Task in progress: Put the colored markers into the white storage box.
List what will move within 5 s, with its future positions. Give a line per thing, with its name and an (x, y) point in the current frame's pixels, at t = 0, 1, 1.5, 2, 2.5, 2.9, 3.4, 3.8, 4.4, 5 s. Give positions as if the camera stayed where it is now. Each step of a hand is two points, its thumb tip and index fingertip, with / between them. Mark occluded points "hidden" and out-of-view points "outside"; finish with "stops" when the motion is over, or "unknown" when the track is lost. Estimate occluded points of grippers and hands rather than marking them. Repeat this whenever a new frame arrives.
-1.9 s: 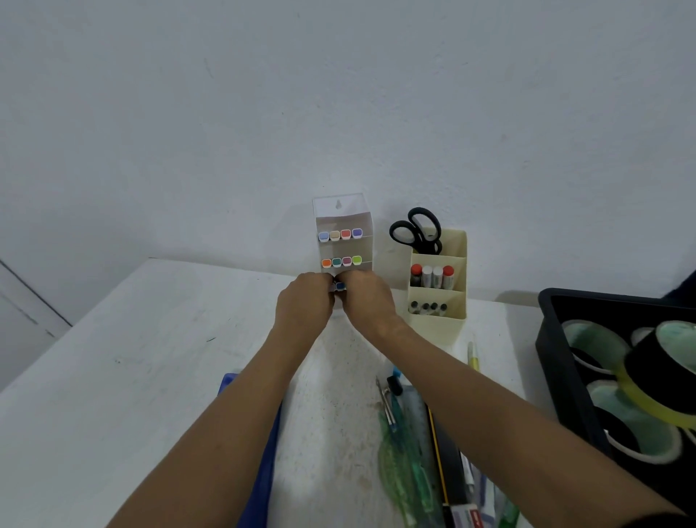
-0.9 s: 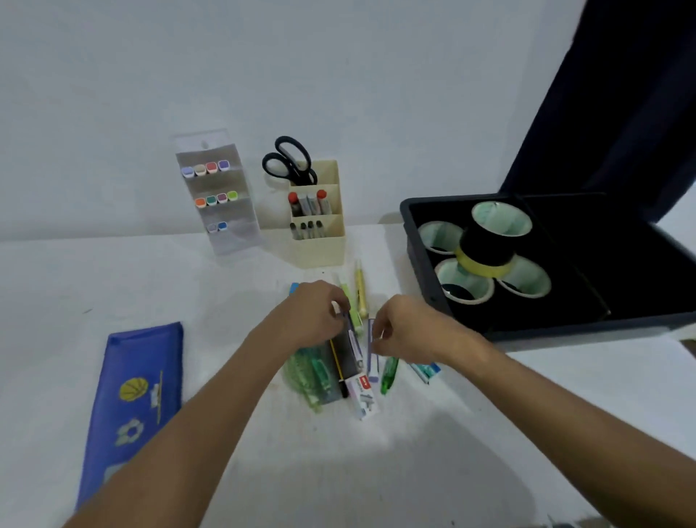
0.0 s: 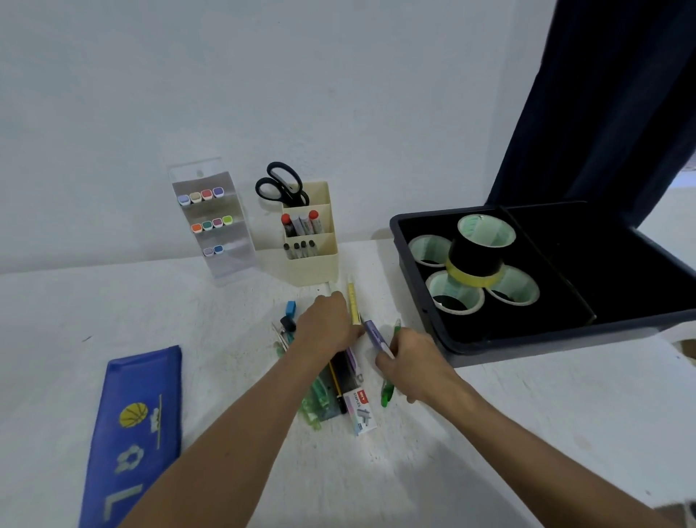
lime green marker: (329, 292) (217, 258) (230, 245) stops
purple marker: (377, 339) (252, 251) (240, 242) stops
yellow marker: (353, 302) (353, 302) (353, 302) (353, 302) (353, 302) (353, 302) (353, 302) (353, 302) (340, 298) (277, 313)
left hand: (365, 324)/(341, 310) (210, 256)/(214, 255) (227, 245)/(236, 241) (229, 242)/(229, 234) (228, 248)/(224, 246) (231, 256)/(227, 233) (270, 331)/(267, 314) (262, 332)/(260, 319) (264, 329)/(263, 322) (222, 320)/(215, 308)
right hand: (379, 348)/(393, 357) (265, 256)/(260, 244) (248, 251)/(239, 243) (243, 251)/(234, 241) (243, 251)/(234, 246) (240, 256)/(229, 245) (331, 341)/(351, 347) (333, 359)/(351, 365) (325, 311)/(350, 325) (293, 314)/(280, 303)

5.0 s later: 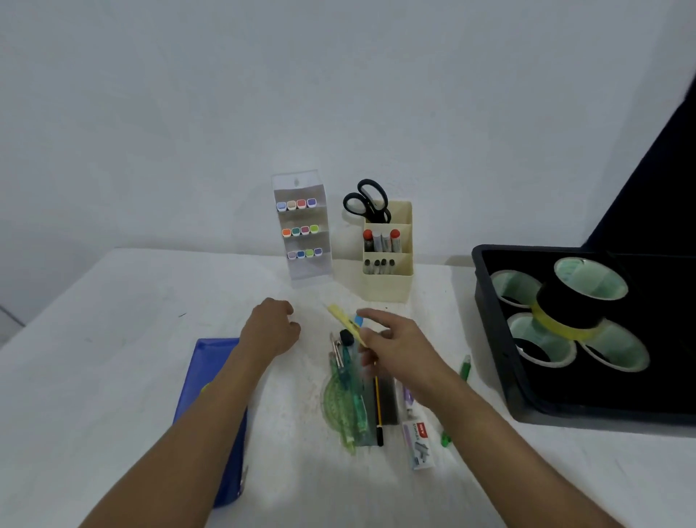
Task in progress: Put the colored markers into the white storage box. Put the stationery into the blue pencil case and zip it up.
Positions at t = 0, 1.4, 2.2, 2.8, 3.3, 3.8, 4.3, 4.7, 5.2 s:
yellow marker: (346, 323) (328, 252) stops
blue pencil case: (203, 386) (203, 386) (203, 386) (203, 386) (203, 386) (203, 386) (211, 421) (230, 379) (451, 344)
left hand: (293, 320)/(288, 307) (299, 326)/(293, 330) (298, 326)/(293, 330) (297, 334)/(290, 335) (311, 332)/(305, 327) (354, 373)/(341, 357) (209, 374)/(188, 363) (228, 341)/(235, 349) (399, 322)/(398, 340)
right hand: (364, 329)/(353, 315) (335, 258)/(326, 244) (328, 257)/(323, 248) (324, 295)/(321, 284) (369, 346)/(366, 345) (378, 379)/(370, 374) (254, 396)/(261, 400) (266, 350)/(250, 337) (457, 315)/(465, 267)

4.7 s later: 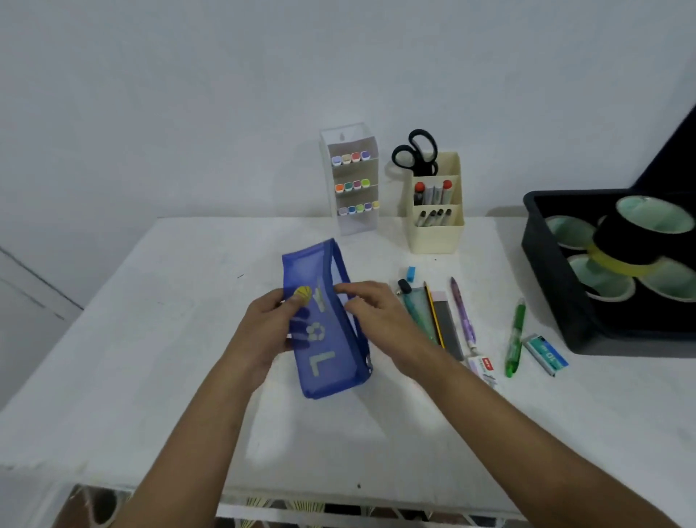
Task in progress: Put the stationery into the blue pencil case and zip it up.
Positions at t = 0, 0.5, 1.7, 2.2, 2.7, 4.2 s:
blue pencil case: (325, 321) (516, 281) (494, 299) stops
dark green pen: (515, 339) (515, 339) (471, 292) (506, 277) (522, 279) hidden
purple pen: (463, 316) (463, 316) (463, 316) (463, 316) (434, 306) hidden
yellow and black pencil: (434, 316) (434, 316) (434, 316) (434, 316) (434, 316) (414, 295)
blue-green staple box: (546, 354) (546, 354) (471, 332) (466, 327) stops
left hand: (309, 290)/(313, 298) (468, 267)/(465, 284) (463, 310)/(452, 323) (468, 255)/(469, 246) (423, 288)/(423, 280) (407, 308)/(406, 316)
right hand: (347, 297)/(330, 286) (530, 255)/(536, 208) (506, 262)/(489, 247) (505, 259)/(489, 245) (506, 257)/(488, 247) (504, 254)/(495, 262)

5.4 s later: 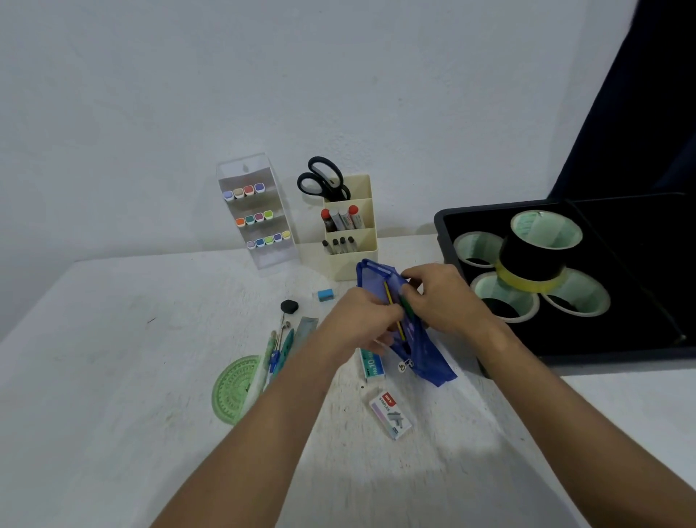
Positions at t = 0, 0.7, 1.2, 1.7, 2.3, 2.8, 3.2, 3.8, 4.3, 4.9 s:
teal pen: (284, 351) (283, 335) (387, 319) (399, 325) (398, 331) hidden hidden hidden hidden hidden
pale green pen: (261, 372) (261, 372) (261, 372) (261, 385) (261, 393) (376, 319) (389, 316) stops
translucent ruler: (303, 332) (303, 332) (303, 332) (303, 332) (303, 332) (303, 332) (303, 332) (303, 332) (301, 368) (299, 369)
metal and blue drawing compass: (277, 346) (277, 346) (277, 346) (277, 346) (277, 346) (287, 346) (293, 346) (303, 346) (284, 337) (284, 337)
left hand: (398, 315)/(399, 321) (276, 357)/(276, 362) (383, 298)/(385, 304) (314, 326)/(310, 317) (286, 379)/(273, 362) (381, 310)/(378, 310) (366, 302)/(364, 298) (295, 370)/(293, 365) (305, 347)/(285, 362) (303, 358)/(288, 363)
right hand: (405, 280)/(404, 290) (401, 281)/(399, 289) (404, 281)/(404, 290) (400, 282)/(399, 288) stops

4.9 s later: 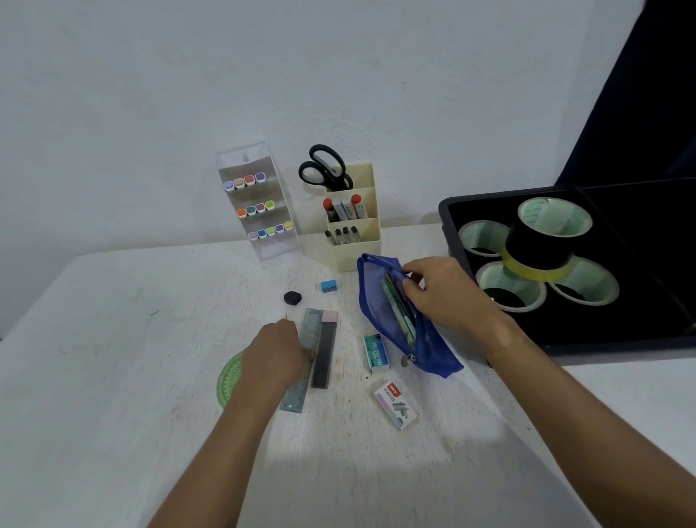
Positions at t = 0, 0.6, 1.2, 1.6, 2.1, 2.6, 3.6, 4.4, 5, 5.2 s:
translucent ruler: (303, 360) (364, 327) (399, 299) hidden hidden hidden hidden hidden hidden hidden
metal and blue drawing compass: (288, 328) (288, 328) (288, 328) (288, 328) (304, 320) (388, 290) (379, 319) (384, 313) (387, 310) (387, 308)
green protractor: (228, 379) (228, 379) (228, 379) (228, 379) (228, 379) (228, 379) (238, 379) (379, 308) (396, 298) (398, 296)
left hand: (306, 349)/(292, 354) (358, 292)/(364, 303) (382, 301)/(393, 294) (311, 314)/(311, 307) (300, 336)/(298, 349) (386, 301)/(388, 307) (260, 375)/(242, 359) (370, 291)/(376, 292) (360, 304)/(366, 296) (334, 310)/(326, 305)
right hand: (405, 271)/(401, 274) (407, 269)/(404, 273) (406, 270)/(403, 273) (396, 275)/(396, 273) (409, 270)/(408, 273) (407, 270)/(404, 267) (391, 283)/(392, 281) (411, 268)/(408, 272) (412, 267)/(407, 268) (420, 263)/(414, 265)

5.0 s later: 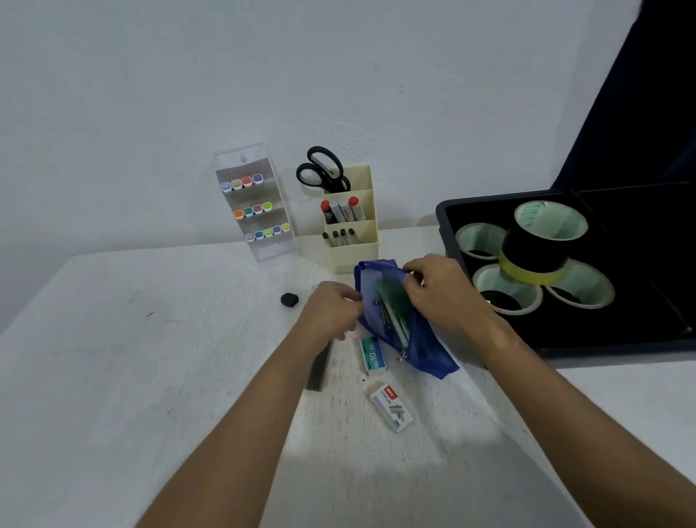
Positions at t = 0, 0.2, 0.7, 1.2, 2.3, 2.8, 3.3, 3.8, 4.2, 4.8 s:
pencil lead case with pink cap: (319, 368) (318, 366) (342, 331) (396, 283) (401, 297) (401, 295) (402, 296) (400, 297) (401, 292) (403, 298)
small round black eraser: (289, 299) (289, 299) (289, 299) (289, 299) hidden hidden (380, 274) stops
left hand: (357, 306)/(363, 298) (331, 312)/(323, 307) (345, 301)/(340, 321) (401, 288)/(407, 291) (349, 281)/(342, 293) (376, 273)/(381, 271) (332, 280)/(327, 269) (338, 284)/(328, 277) (398, 311)/(399, 310) (366, 295)/(357, 302)

